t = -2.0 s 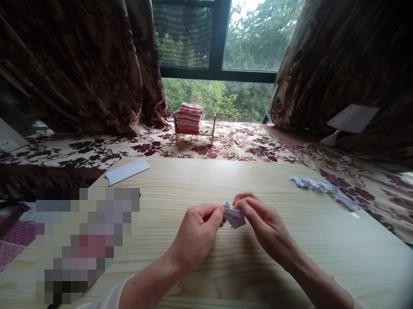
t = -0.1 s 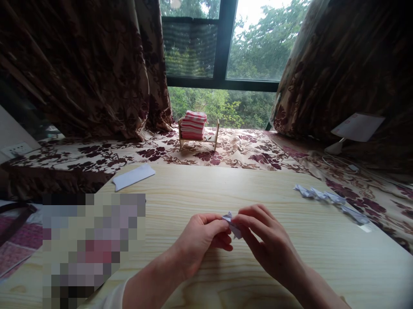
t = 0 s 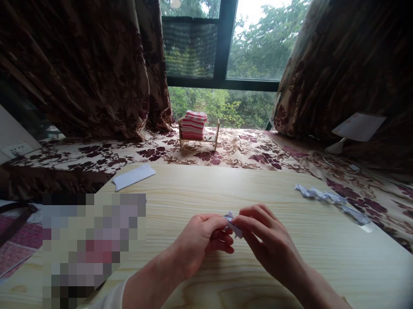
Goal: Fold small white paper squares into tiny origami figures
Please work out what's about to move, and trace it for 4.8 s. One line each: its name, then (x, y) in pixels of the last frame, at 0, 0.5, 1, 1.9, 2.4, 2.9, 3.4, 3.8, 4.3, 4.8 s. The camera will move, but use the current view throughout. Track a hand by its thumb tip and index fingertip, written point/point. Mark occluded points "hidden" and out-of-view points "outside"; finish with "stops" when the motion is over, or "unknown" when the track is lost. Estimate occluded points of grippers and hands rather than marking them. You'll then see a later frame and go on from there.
small folded white paper figure: (233, 225) (231, 223) (233, 223) (236, 228) (237, 225) (238, 230) (234, 214) stops
left hand: (232, 221)/(239, 230) (228, 212)/(232, 230) (232, 217)/(240, 225) (232, 219)/(237, 237) (233, 221)/(241, 225) (235, 224)/(237, 236) (228, 212)/(228, 228) (230, 218)/(231, 231) (230, 222)/(235, 236) (231, 224)/(233, 241)
right hand: (240, 226)/(229, 223) (246, 227)/(232, 220) (238, 223)/(236, 225) (239, 223)/(241, 234) (244, 220)/(243, 221) (242, 222)/(242, 232) (246, 219)/(246, 219) (243, 221)/(242, 221) stops

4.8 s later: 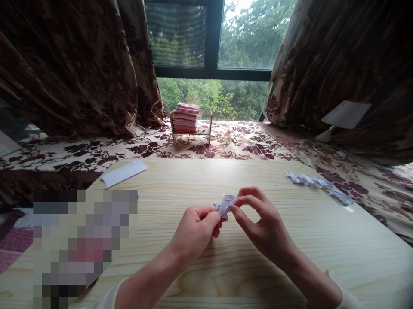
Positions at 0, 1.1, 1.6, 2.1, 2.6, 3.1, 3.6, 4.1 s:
left hand: (222, 214)/(224, 230) (219, 205)/(223, 222) (223, 206)/(221, 224) (224, 207)/(221, 228) (227, 211)/(224, 227) (225, 207)/(223, 218) (229, 206)/(228, 218) (230, 209)/(225, 226)
right hand: (234, 206)/(234, 210) (235, 213)/(226, 213) (230, 213)/(227, 215) (230, 213)/(227, 217) (231, 209)/(231, 212) (241, 197)/(239, 199) (227, 204)/(224, 207) (228, 202)/(227, 215)

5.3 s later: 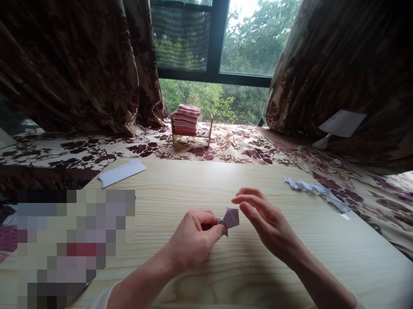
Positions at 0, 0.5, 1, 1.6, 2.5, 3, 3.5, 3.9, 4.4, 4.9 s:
small folded white paper figure: (230, 219) (228, 205) (230, 205) (230, 204) (227, 205) (224, 208) (226, 221) (210, 214) (212, 213) (215, 208)
left hand: (228, 226)/(226, 243) (228, 213)/(227, 230) (230, 219)/(231, 231) (230, 216)/(229, 222) (228, 214)/(221, 231) (220, 214)/(217, 227) (226, 212)/(229, 220) (210, 200)/(213, 209) (214, 202)/(217, 210) (214, 200)/(218, 209)
right hand: (239, 206)/(232, 211) (228, 208)/(225, 214) (231, 205)/(231, 214) (230, 206)/(231, 216) (226, 209)/(227, 218) (238, 202)/(233, 203) (228, 214)/(227, 223) (231, 221)/(222, 211) (226, 226)/(218, 225) (229, 223)/(220, 221)

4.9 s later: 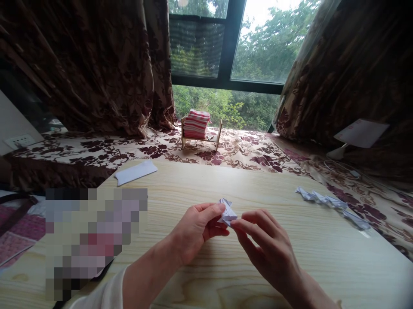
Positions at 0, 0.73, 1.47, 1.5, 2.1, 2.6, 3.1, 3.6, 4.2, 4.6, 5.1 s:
left hand: (227, 204)/(230, 214) (227, 208)/(229, 221) (227, 210)/(227, 222) (226, 210)/(227, 222) (227, 212)/(227, 227) (227, 213)/(228, 224) (232, 215)/(232, 227) (231, 216)/(230, 229) (232, 214)/(235, 225) (232, 215)/(232, 224) (232, 215)/(232, 219)
right hand: (240, 229)/(232, 226) (234, 231)/(227, 226) (232, 233)/(224, 225) (232, 233)/(225, 225) (237, 230)/(227, 225) (236, 230)/(227, 226) (235, 232)/(227, 232) (232, 233)/(226, 236) (232, 230)/(226, 230) (230, 228)/(227, 233) (230, 220)/(236, 225)

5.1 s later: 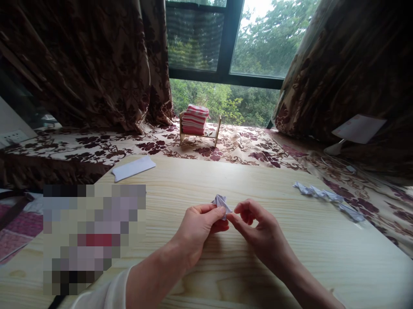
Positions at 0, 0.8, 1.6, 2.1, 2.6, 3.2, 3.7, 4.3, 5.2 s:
small folded white paper figure: (221, 206) (226, 204) (226, 207) (228, 207) (227, 208) (225, 207) (228, 212) (230, 206) (230, 210)
left hand: (232, 209)/(231, 213) (240, 212)/(239, 212) (239, 213)/(236, 217) (239, 212)/(237, 216) (241, 210)/(236, 216) (236, 211)/(233, 219) (241, 216)/(237, 226) (233, 203)/(234, 215) (234, 209)/(233, 220)
right hand: (230, 214)/(236, 219) (238, 207)/(236, 215) (241, 205)/(240, 218) (246, 205)/(243, 220) (240, 208)/(238, 220) (239, 211)/(237, 224) (238, 211)/(238, 223) (240, 207)/(237, 222) (241, 206)/(244, 229)

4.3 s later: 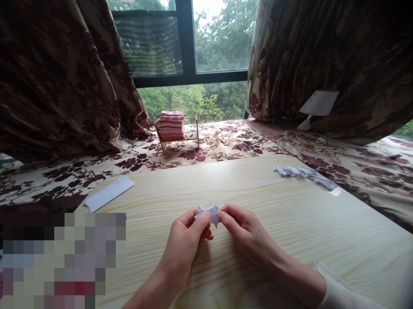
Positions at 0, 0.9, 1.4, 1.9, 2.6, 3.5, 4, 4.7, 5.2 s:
small folded white paper figure: (209, 214) (209, 218) (205, 215) (209, 221) (211, 212) (210, 213) (212, 209) (207, 204) (203, 208)
left hand: (210, 210)/(214, 222) (213, 215)/(214, 227) (207, 210)/(208, 222) (207, 211)/(209, 224) (217, 224)/(215, 233) (217, 222)/(219, 226) (200, 212)/(202, 217) (191, 207)/(194, 214) (201, 211)/(207, 228)
right hand: (219, 212)/(219, 227) (218, 211)/(226, 234) (225, 207)/(224, 220) (224, 222)/(216, 222) (228, 215)/(222, 215) (227, 215)/(221, 217) (224, 212)/(222, 213) (222, 207)/(217, 205) (219, 216)/(211, 214)

